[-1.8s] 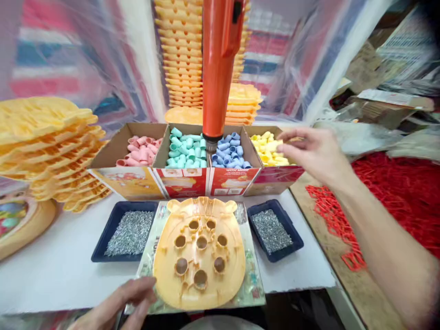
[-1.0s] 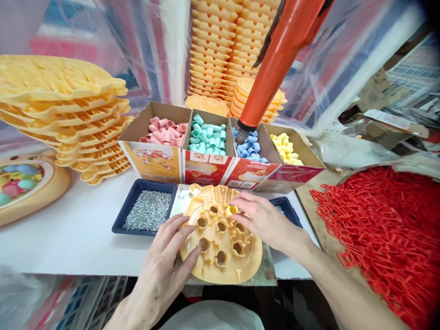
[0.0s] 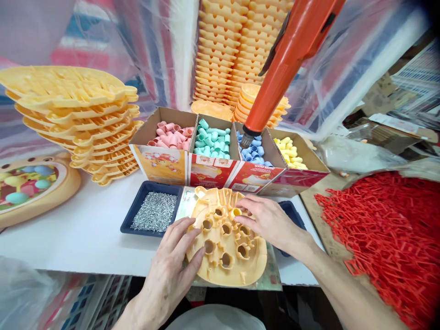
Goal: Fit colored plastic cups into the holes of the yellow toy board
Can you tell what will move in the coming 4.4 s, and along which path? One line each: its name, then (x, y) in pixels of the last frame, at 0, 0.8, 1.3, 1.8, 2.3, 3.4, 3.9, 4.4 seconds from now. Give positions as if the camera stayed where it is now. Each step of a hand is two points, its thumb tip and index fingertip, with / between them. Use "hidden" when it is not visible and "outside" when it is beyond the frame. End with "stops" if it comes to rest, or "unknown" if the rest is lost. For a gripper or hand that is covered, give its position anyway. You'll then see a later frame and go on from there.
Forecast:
right hand: (236, 216)/(234, 207) (241, 216)/(231, 208) (242, 215)/(230, 211) (240, 215)/(232, 209) (238, 217)/(227, 209) (238, 218)/(232, 209) (238, 217)/(232, 213) (300, 153)/(294, 154)

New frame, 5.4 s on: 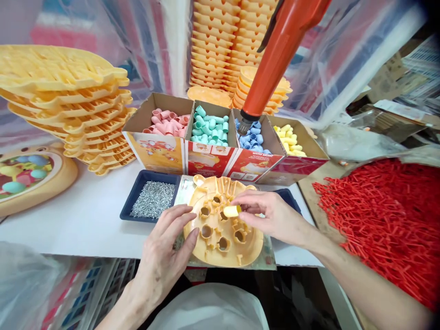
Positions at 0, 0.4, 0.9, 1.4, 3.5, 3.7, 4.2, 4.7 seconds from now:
blue plastic cup: hidden hidden hidden hidden hidden (286, 161) (254, 213) (247, 214)
left hand: (194, 228)/(200, 217) (197, 229)/(202, 219) (200, 231)/(203, 221) (200, 230)/(203, 219) (183, 219)/(186, 206) (187, 214)/(190, 202) (199, 226)/(203, 214) (203, 226)/(204, 216)
right hand: (241, 212)/(227, 206) (230, 218)/(220, 214) (228, 220)/(219, 212) (227, 220)/(223, 205) unknown

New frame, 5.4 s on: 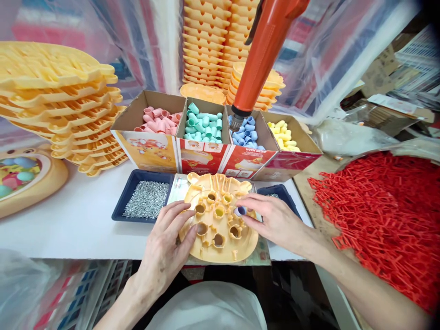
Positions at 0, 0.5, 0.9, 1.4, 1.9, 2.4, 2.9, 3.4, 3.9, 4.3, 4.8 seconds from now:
blue plastic cup: hidden hidden hidden hidden hidden hidden hidden (262, 185) (240, 231) stops
right hand: (243, 215)/(234, 207) (243, 217)/(234, 206) (249, 213)/(232, 207) (244, 213)/(233, 205) (253, 181)/(244, 176) (246, 135)/(245, 145) (227, 126)/(228, 127) (268, 177)/(262, 180) (248, 236)/(242, 230) (246, 236)/(232, 228) (238, 235)/(232, 226)

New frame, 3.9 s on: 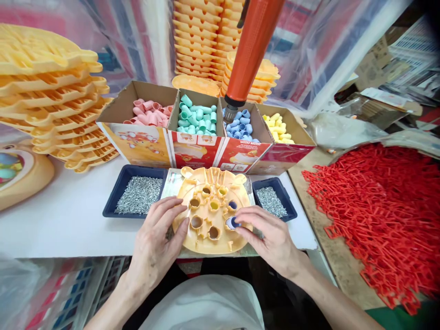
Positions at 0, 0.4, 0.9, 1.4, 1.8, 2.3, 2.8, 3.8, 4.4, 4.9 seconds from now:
left hand: (186, 219)/(189, 210) (186, 220)/(188, 211) (187, 219)/(189, 210) (186, 219)/(189, 210) (186, 220)/(188, 210) (186, 220)/(189, 211) (186, 219)/(188, 210) (186, 219)/(188, 209) (183, 219)/(187, 209) (142, 112)/(147, 115)
right hand: (242, 228)/(236, 222) (240, 229)/(226, 221) (233, 228)/(227, 219) (235, 230)/(227, 219) (238, 229)/(227, 220) (236, 227)/(226, 221) (232, 231)/(230, 222) (234, 231)/(229, 221) (253, 204)/(243, 193) (214, 130)/(207, 136)

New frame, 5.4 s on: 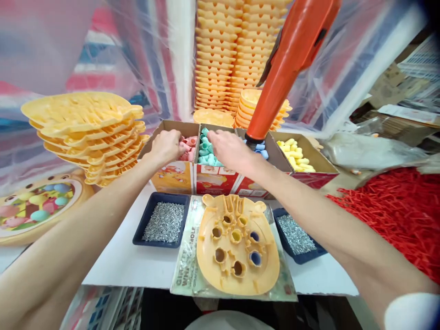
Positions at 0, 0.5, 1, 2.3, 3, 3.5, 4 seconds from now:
pink plastic cup: hidden (195, 196) (195, 216) hidden hidden hidden hidden
left hand: (183, 149)/(183, 146) (202, 196)/(199, 190) (198, 218)/(196, 210) (204, 234)/(206, 223) (230, 150)/(227, 151) unknown

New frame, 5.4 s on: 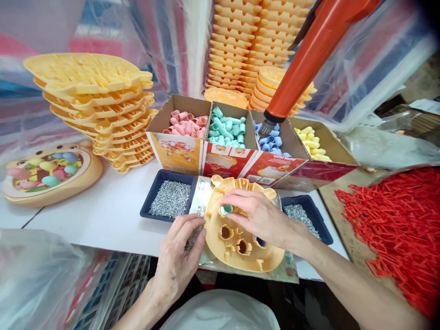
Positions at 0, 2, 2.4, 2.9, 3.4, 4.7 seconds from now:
pink plastic cup: hidden hidden (219, 213) (229, 230) (232, 230) (228, 231)
left hand: (202, 231)/(208, 225) (196, 115)/(196, 114) (223, 223)/(224, 212) (231, 236)/(238, 232) (229, 236)/(240, 226) (195, 237)/(204, 226)
right hand: (229, 213)/(219, 209) (289, 152)/(281, 149) (269, 209)/(259, 201) (286, 233)/(275, 225) (280, 241)/(268, 232) (232, 237)/(232, 236)

